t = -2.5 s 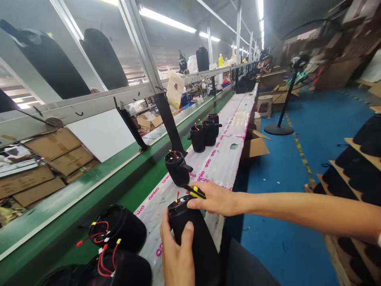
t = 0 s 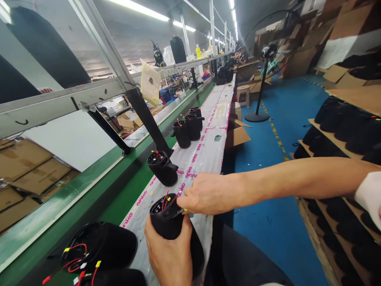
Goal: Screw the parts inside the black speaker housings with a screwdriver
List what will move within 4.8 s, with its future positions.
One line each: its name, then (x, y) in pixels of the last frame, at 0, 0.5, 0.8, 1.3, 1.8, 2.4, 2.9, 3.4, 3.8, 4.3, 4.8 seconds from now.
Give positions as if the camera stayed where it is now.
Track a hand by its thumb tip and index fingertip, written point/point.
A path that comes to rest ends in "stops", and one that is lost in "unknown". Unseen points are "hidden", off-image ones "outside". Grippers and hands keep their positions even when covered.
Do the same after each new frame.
yellow and black screwdriver: (184, 211) (184, 208) (182, 203) (185, 209) (183, 207) (180, 205) (184, 206) (179, 207) (181, 208) (183, 207) (176, 210)
left hand: (181, 210)/(156, 210) (184, 207)/(155, 212) (182, 208)/(152, 213) (183, 209)/(156, 211) (184, 205)/(152, 211) (169, 217)/(139, 225) (171, 217)/(153, 203) (163, 214)/(142, 213) (168, 212)/(141, 214) (173, 211)/(141, 214) (174, 211)/(140, 217)
right hand: (186, 211)/(189, 204) (190, 204)/(190, 202) (181, 211)/(186, 202) (186, 210)/(189, 204) (191, 202)/(189, 206) (181, 208)/(181, 201) (185, 211)/(183, 204) (179, 215)/(182, 206) (180, 217)/(185, 208) (183, 213)/(188, 206) (187, 210)/(186, 211)

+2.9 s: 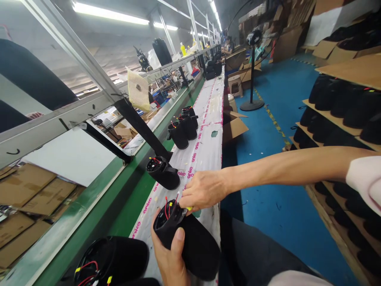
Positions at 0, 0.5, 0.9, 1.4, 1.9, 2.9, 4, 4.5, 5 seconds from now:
yellow and black screwdriver: (188, 209) (183, 211) (185, 212) (187, 211) (180, 215) (180, 213) (152, 173) (185, 180) (201, 182)
black speaker housing with wires: (186, 239) (180, 235) (181, 235) (183, 232) (182, 231) (183, 239) hidden (144, 242) (144, 242)
black speaker housing with wires: (163, 173) (163, 173) (163, 173) (163, 173) (163, 173) (163, 173) (165, 173) (191, 221) (197, 241)
left hand: (176, 223)/(157, 210) (168, 220)/(148, 222) (173, 218)/(147, 223) (178, 215)/(147, 223) (178, 216)/(146, 226) (168, 223)/(151, 219) unknown
right hand: (189, 214)/(187, 206) (183, 220)/(186, 209) (185, 221)/(189, 211) (187, 217)/(191, 208) (191, 213)/(190, 214) (183, 211)/(184, 205) (156, 176)/(154, 171) (191, 206)/(186, 193) (195, 198)/(189, 189)

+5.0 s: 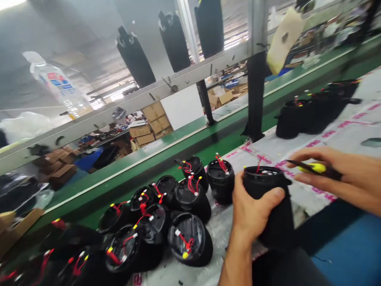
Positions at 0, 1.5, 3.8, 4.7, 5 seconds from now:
yellow and black screwdriver: (316, 168) (285, 184) (307, 175) (293, 187) (299, 187)
black speaker housing with wires: (269, 205) (266, 196) (265, 193) (270, 198) (274, 197)
left hand: (281, 192)/(254, 172) (277, 181)/(249, 168) (261, 177)/(250, 169) (280, 183)/(251, 166) (288, 186)/(254, 165)
right hand: (294, 177)/(284, 166) (308, 183)/(299, 183) (296, 181)/(292, 174) (296, 190)/(300, 186) (300, 190)/(306, 187)

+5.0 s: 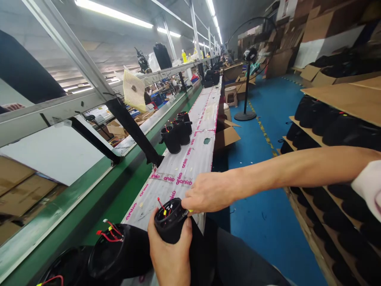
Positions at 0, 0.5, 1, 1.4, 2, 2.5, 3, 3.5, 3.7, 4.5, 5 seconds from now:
yellow and black screwdriver: (189, 211) (185, 212) (184, 214) (184, 214) (181, 218) (184, 215) (187, 206) (186, 203) (186, 209) stops
black speaker housing with wires: (180, 235) (174, 235) (173, 237) (173, 236) (172, 236) (173, 233) (176, 231) (174, 231) (173, 233) (173, 234) (175, 231)
left hand: (182, 217)/(157, 209) (179, 212)/(145, 207) (179, 213)/(143, 210) (179, 213)/(145, 209) (178, 214)/(143, 212) (179, 212)/(146, 210) (178, 212)/(147, 206) (177, 214)/(148, 203) (177, 213)/(147, 205) (177, 214)/(149, 205) (179, 212)/(150, 202)
right hand: (190, 215)/(193, 207) (185, 216)/(190, 207) (184, 219)/(189, 209) (183, 216)/(188, 209) (186, 210)/(187, 212) (192, 205)/(189, 209) (186, 207)/(189, 201) (184, 210)/(186, 202) (184, 214)/(189, 206) (185, 207)/(188, 203) (186, 203)/(187, 201)

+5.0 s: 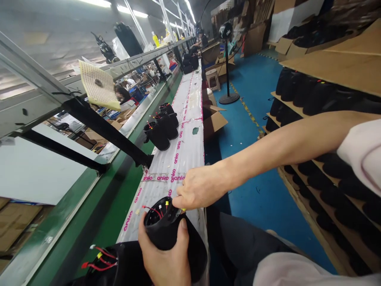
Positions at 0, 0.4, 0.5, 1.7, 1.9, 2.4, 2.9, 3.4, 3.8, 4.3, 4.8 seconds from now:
yellow and black screwdriver: (182, 210) (179, 205) (180, 206) (182, 205) (184, 205) (184, 207) (179, 199) (182, 197) (186, 188) (181, 193) (185, 204)
black speaker housing with wires: (176, 238) (173, 236) (173, 236) (175, 235) (176, 235) (176, 235) (175, 235) (176, 227) (182, 228) (177, 223) (178, 234)
left hand: (176, 216)/(143, 212) (174, 214)/(144, 208) (174, 214)/(144, 208) (175, 209)/(143, 210) (176, 209)/(141, 209) (178, 212)/(145, 212) (175, 215)/(140, 217) (178, 218)/(125, 233) (179, 216)/(161, 205) (181, 211)/(150, 215) (184, 225)/(146, 223)
right hand: (183, 205)/(183, 202) (180, 211)/(181, 200) (180, 211)/(181, 200) (181, 212)/(183, 201) (183, 211)/(185, 200) (184, 214)/(185, 203) (176, 216)/(174, 201) (180, 222)/(172, 203) (184, 205)/(172, 189) (177, 211)/(174, 199) (183, 226)/(178, 214)

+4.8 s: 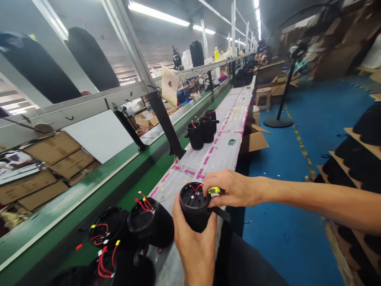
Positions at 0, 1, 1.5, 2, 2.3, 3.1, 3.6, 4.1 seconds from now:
yellow and black screwdriver: (214, 191) (160, 175) (188, 128) (199, 133) (207, 150) (213, 193) (213, 195) hidden
black speaker housing with wires: (198, 214) (155, 192) stops
black speaker housing with wires: (195, 136) (195, 136) (195, 137) (203, 161) (201, 210) (199, 213) (198, 210) (198, 209)
right hand: (208, 206)/(205, 197) (157, 190)/(152, 176) (186, 134)/(187, 129) (200, 147)/(199, 140) (200, 165)/(202, 158) (217, 199)/(219, 195) (216, 199)/(218, 197) (222, 199)/(219, 199)

